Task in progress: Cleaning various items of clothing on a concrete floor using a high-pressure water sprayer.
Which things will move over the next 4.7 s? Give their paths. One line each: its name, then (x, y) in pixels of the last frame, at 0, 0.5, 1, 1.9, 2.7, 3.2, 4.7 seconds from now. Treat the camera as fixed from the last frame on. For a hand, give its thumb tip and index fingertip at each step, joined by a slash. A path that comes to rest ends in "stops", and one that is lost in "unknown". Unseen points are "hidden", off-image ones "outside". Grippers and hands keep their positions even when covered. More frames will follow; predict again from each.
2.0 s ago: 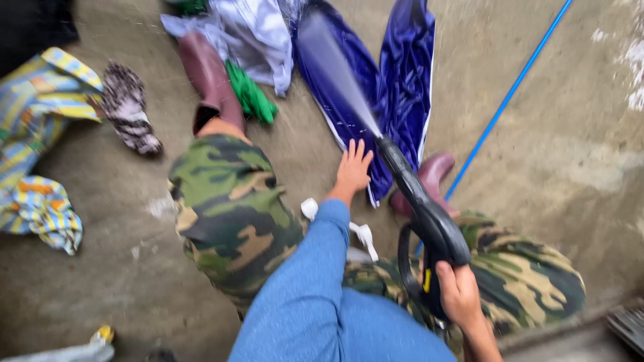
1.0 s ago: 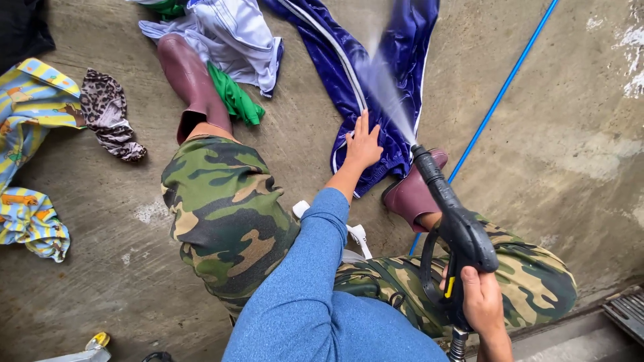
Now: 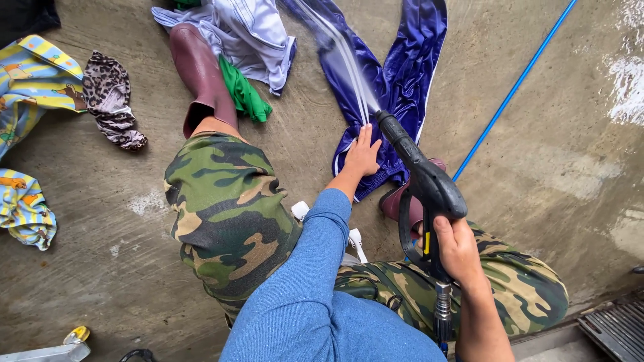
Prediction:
black pressure washer spray gun: (431, 189) (427, 149) (425, 154) (463, 198) (504, 269) (507, 233) (482, 231)
blue track pants with white stripes: (382, 106) (384, 107) (383, 107) (377, 105) (371, 108) (361, 112) (361, 107)
left hand: (378, 167)/(378, 140) (368, 161)/(375, 142) (363, 156)/(374, 144) (350, 145)/(357, 141) (394, 179)/(395, 179) (383, 211)/(381, 199) (385, 136)/(380, 129)
right hand: (430, 224)/(427, 211) (432, 183)/(428, 173) (429, 179)/(425, 169) (464, 230)/(443, 233) (514, 290)/(480, 298) (504, 255)/(485, 255) (490, 256)/(458, 264)

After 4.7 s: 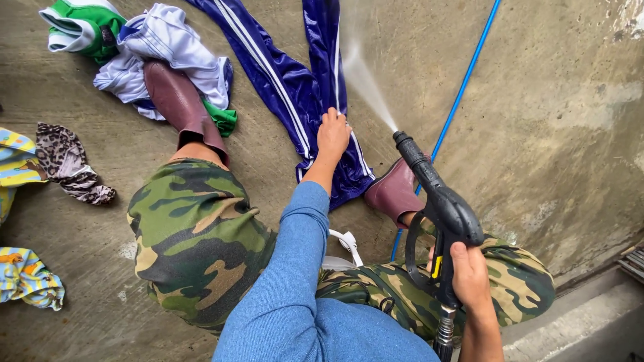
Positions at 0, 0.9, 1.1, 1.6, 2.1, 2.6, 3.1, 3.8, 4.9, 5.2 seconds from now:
black pressure washer spray gun: (447, 213) (427, 202) (427, 194) (437, 212) (403, 200) (410, 183) (416, 182) (390, 201) (470, 196) (505, 197)
blue track pants with white stripes: (316, 106) (311, 100) (310, 101) (305, 101) (297, 95) (304, 97) (303, 100) (302, 94) (306, 99) (346, 42)
left hand: (349, 128)/(342, 122) (335, 134)/(334, 131) (336, 131)/(329, 131) (330, 141)/(330, 138) (329, 150)/(334, 147) (365, 166)/(366, 168) (364, 155)/(350, 155) (342, 144)/(329, 114) (340, 127)/(343, 126) (334, 77)/(329, 64)
right hand: (457, 240)/(431, 252) (425, 231)/(413, 227) (427, 217)/(412, 220) (439, 238)/(419, 241) (411, 218)/(395, 218) (409, 208)/(395, 211) (412, 212)/(401, 208) (403, 231)/(398, 215) (470, 222)/(442, 230) (505, 218)/(472, 226)

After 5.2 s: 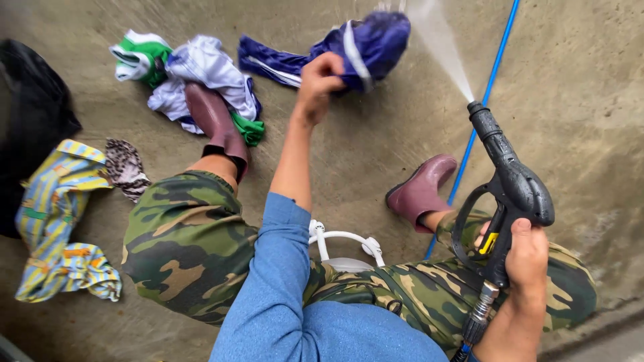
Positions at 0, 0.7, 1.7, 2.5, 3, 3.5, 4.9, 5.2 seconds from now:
black pressure washer spray gun: (517, 191) (454, 191) (383, 222) (383, 222) (383, 222) (390, 205) (382, 219) (416, 207)
blue track pants with white stripes: (352, 52) (287, 53) (343, 106) (332, 74) (323, 50) (326, 73) (331, 78) (328, 73)
left hand: (343, 85)/(338, 73) (298, 46)/(253, 23) (369, 139)/(372, 71) unknown
right hand: (520, 215)/(488, 226) (454, 214)/(438, 217) (376, 103)/(371, 94) unknown

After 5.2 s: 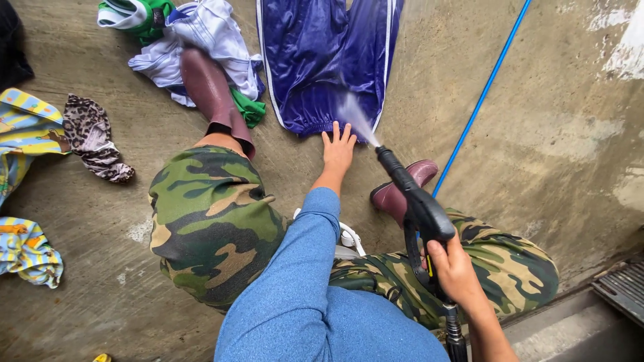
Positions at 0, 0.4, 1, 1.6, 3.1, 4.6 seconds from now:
black pressure washer spray gun: (424, 214) (466, 209) (482, 200) (436, 207) (407, 213) (406, 217)
blue track pants with white stripes: (332, 65) (335, 72) (341, 86) (337, 87) (339, 84) (345, 112)
left hand: (348, 148)/(355, 135) (354, 161)/(362, 142) (358, 183)/(368, 161) (354, 178)/(367, 157) (330, 163)/(338, 139) (357, 178)/(353, 151)
right hand: (431, 243)/(432, 227) (466, 237)/(450, 241) (479, 230)/(463, 227) (438, 236)/(428, 231) (415, 239)/(409, 236) (414, 241)/(409, 239)

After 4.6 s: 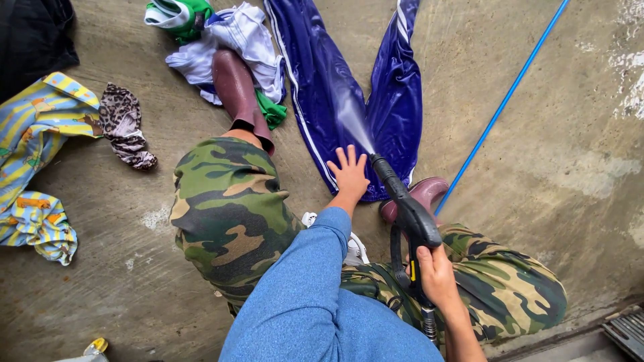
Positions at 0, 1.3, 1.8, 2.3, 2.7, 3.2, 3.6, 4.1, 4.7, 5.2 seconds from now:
black pressure washer spray gun: (415, 223) (389, 208) (418, 189) (415, 189) (407, 179) (386, 198) (382, 187) (434, 209) (470, 193) (482, 182)
blue track pants with white stripes: (362, 121) (360, 118) (355, 124) (360, 122) (353, 123) (362, 121) (367, 126) (366, 127) (367, 129) (358, 133)
left hand: (368, 185)/(366, 158) (367, 191)/(358, 166) (367, 194)/(360, 164) (365, 196)/(359, 168) (364, 189)/(359, 171) (335, 137)/(335, 136) (361, 154)/(362, 155) (362, 172)/(365, 169) (373, 188)/(370, 166) (373, 193)/(362, 177)
right hand: (421, 248)/(416, 247) (399, 235)/(394, 227) (420, 214)/(417, 207) (414, 213)/(412, 211) (410, 212)/(406, 208) (398, 219)/(397, 215) (393, 212)/(391, 196) (442, 235)/(430, 234) (471, 216)/(461, 209) (463, 202)/(455, 197)

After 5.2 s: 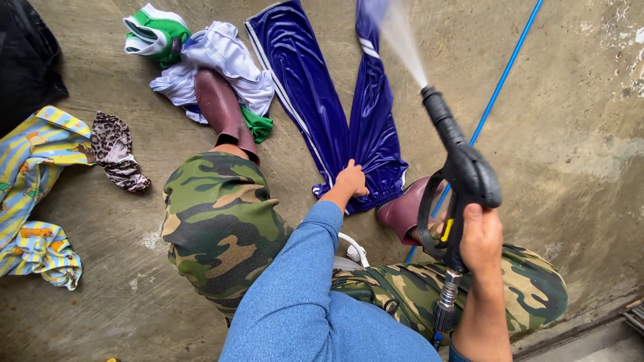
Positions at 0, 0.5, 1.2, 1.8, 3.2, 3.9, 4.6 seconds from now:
black pressure washer spray gun: (468, 178) (472, 185) (474, 181) (492, 178) (436, 123) (424, 152) (423, 198)
blue track pants with white stripes: (349, 136) (338, 134) (320, 133) (378, 105) hidden hidden hidden
yellow and blue striped garment: (30, 176) (30, 176) (30, 176) (30, 176) (30, 176) (34, 194) (249, 89)
left hand: (369, 194)/(358, 179) (326, 151)/(314, 141) (302, 157)/(304, 140) (344, 93)/(372, 11) outside (72, 143)/(80, 150) (242, 34)/(235, 14)
right hand: (450, 201)/(444, 195) (475, 212)/(459, 209) (461, 217)/(464, 199) (475, 203)/(482, 182) (433, 141)/(435, 127) (427, 167)/(429, 159) (422, 178)/(425, 165)

